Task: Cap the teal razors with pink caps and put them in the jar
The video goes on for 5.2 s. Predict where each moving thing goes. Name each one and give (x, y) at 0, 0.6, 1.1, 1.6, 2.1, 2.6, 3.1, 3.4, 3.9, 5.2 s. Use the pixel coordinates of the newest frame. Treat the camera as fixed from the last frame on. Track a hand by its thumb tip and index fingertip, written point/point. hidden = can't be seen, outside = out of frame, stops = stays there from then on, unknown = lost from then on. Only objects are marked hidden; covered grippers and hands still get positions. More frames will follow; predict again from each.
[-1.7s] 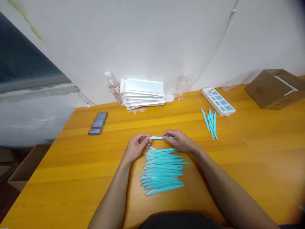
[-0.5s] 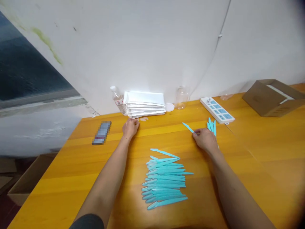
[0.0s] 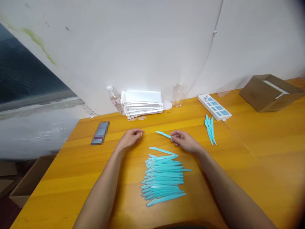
teal razor: (168, 135) (165, 139) (165, 140) (165, 139) (165, 140) (163, 142) (163, 144) (165, 145) (165, 152) (165, 152)
teal razor: hidden hidden hidden hidden hidden hidden hidden hidden (210, 134) (164, 140)
translucent pink cap: (143, 132) (148, 142) (152, 151) (155, 152) (154, 150) (149, 141) (154, 143) hidden hidden hidden
left hand: (141, 134)/(143, 133) (145, 143)/(147, 141) (145, 142)/(147, 141) (154, 152)/(156, 151) (154, 152)/(154, 152) (147, 143)/(147, 141) (152, 144)/(153, 142) (155, 142)/(158, 142) (143, 137)/(145, 135) (143, 140)/(145, 140)
right hand: (171, 138)/(171, 138) (168, 140)/(166, 140) (168, 141)/(166, 142) (168, 140)/(166, 141) (167, 141)/(166, 142) (165, 143)/(164, 144) (164, 144)/(163, 146) (166, 145)/(165, 148) (208, 125)/(214, 127) (168, 141)/(167, 140)

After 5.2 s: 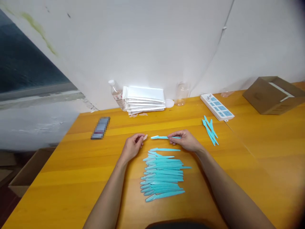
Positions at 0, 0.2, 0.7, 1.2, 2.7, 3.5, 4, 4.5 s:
teal razor: (165, 137) (164, 141) (163, 143) (164, 149) stops
teal razor: hidden hidden hidden hidden (175, 131) (165, 147) stops
translucent pink cap: (145, 137) (147, 141) (152, 145) (154, 149) (154, 149) hidden hidden hidden
left hand: (144, 136)/(145, 137) (144, 141)/(147, 141) (149, 144)/(153, 144) (149, 151)/(153, 151) (141, 118)/(140, 119) (150, 142)/(151, 145) (150, 143)/(151, 145) (152, 144)/(153, 145)
right hand: (169, 139)/(167, 138) (167, 142)/(166, 141) (166, 144)/(165, 144) (190, 129)/(192, 133) (175, 132)/(176, 137) (166, 145)/(171, 153) (165, 146)/(168, 155) (165, 147)/(170, 157)

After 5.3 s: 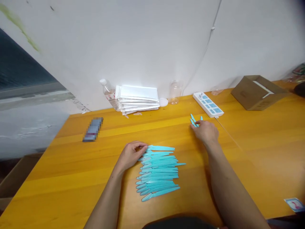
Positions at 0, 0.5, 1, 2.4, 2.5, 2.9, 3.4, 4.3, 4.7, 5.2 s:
teal razor: (194, 125) (192, 126) (167, 132) (161, 136) (161, 137) (159, 145) stops
teal razor: (194, 120) (194, 120) (194, 120) (194, 120) (194, 120) (194, 120) (192, 123) (178, 124) (156, 137) (157, 138)
translucent pink cap: hidden hidden hidden (148, 136) (149, 137) (150, 144) (150, 144) hidden hidden hidden
translucent pink cap: hidden hidden hidden hidden hidden hidden hidden (138, 121) (144, 136) (149, 139)
left hand: (147, 148)/(148, 149) (124, 121)/(127, 117) (131, 125)/(132, 124) (147, 138)/(146, 137) (148, 139)/(147, 138) (150, 144)/(150, 142) (137, 128)/(138, 127) (138, 122)/(139, 123) (142, 137)/(144, 137) (146, 139)/(146, 139)
right hand: (191, 125)/(195, 125) (193, 127)/(195, 128) (169, 132)/(168, 135) (163, 138)/(158, 136) (162, 138)/(158, 136) (164, 136)/(162, 133) (191, 125)/(192, 125) (178, 126)/(177, 127) (159, 138)/(156, 138) (158, 140)/(156, 139)

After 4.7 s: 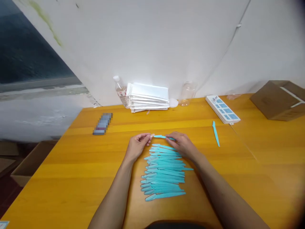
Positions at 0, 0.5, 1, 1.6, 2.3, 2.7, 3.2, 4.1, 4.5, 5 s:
clear plastic jar: (187, 94) (187, 94) (187, 94) (187, 94) (187, 94) (187, 94) (187, 94) (186, 93) (189, 132) (190, 136)
teal razor: (165, 137) (166, 139) (166, 140) (167, 147) (167, 147) (167, 147) (167, 147) hidden hidden hidden
teal razor: (216, 134) (216, 134) (216, 134) (213, 129) (181, 130) (172, 134) (170, 136) (167, 147) stops
translucent pink cap: (152, 135) (157, 139) (159, 140) (156, 145) hidden hidden hidden hidden hidden hidden
translucent pink cap: hidden hidden hidden hidden hidden (155, 132) (156, 135) (156, 146) hidden hidden
left hand: (151, 136)/(152, 136) (154, 139)/(154, 138) (156, 140)/(155, 139) (148, 126)/(148, 126) (147, 124)/(147, 123) (155, 133)/(152, 134) (156, 136)/(154, 137) (134, 143)/(134, 143) (142, 160)/(144, 155) (156, 165)/(157, 158)
right hand: (167, 139)/(165, 138) (167, 141)/(164, 140) (165, 142)/(163, 142) (213, 132)/(213, 134) (182, 132)/(180, 132) (174, 134)/(172, 135) (172, 136)/(170, 137) (182, 89)/(195, 82) (189, 132)/(197, 118) (188, 158)/(191, 147)

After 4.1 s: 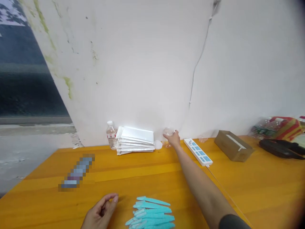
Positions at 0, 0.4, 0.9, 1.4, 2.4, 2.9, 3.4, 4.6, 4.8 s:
clear plastic jar: (168, 137) (173, 177) (174, 182) (174, 182) (174, 182) (173, 183) (171, 181) (167, 180) (166, 179)
teal razor: (154, 201) (154, 201) (154, 201) (154, 201) (154, 201) (155, 199) (164, 174) hidden hidden
teal razor: hidden hidden hidden (157, 226) (174, 185) (174, 185) (174, 185) hidden hidden
left hand: (117, 196)/(116, 195) (124, 223)/(127, 214) outside/(142, 219) (139, 221)/(140, 218) (146, 180)/(145, 180) (139, 205)/(137, 208) (164, 165)/(164, 165) (159, 173)/(158, 171) (146, 198)/(143, 199)
right hand: (164, 133)/(174, 128) (173, 178)/(179, 162) (176, 212)/(177, 196) outside (178, 166)/(175, 162) (169, 192)/(174, 159) (166, 189)/(169, 163) (161, 192)/(166, 166) (161, 191)/(165, 166)

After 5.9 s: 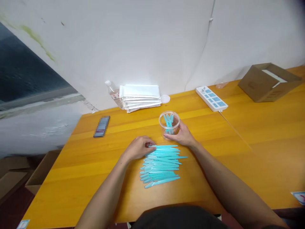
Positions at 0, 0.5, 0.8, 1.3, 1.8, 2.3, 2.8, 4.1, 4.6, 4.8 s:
teal razor: (163, 146) (142, 125) (154, 113) hidden hidden hidden hidden hidden hidden hidden
teal razor: hidden hidden hidden hidden (155, 160) (163, 117) hidden hidden hidden hidden
teal razor: hidden hidden hidden hidden hidden hidden hidden (162, 143) (153, 143) (135, 124)
left hand: (154, 146)/(154, 146) (136, 126)/(137, 125) (154, 104)/(153, 105) (151, 138)/(151, 137) (142, 149)/(143, 151) (156, 106)/(157, 102) (143, 154)/(144, 154) (150, 144)/(150, 144) (139, 139)/(139, 140) (119, 116)/(118, 114)

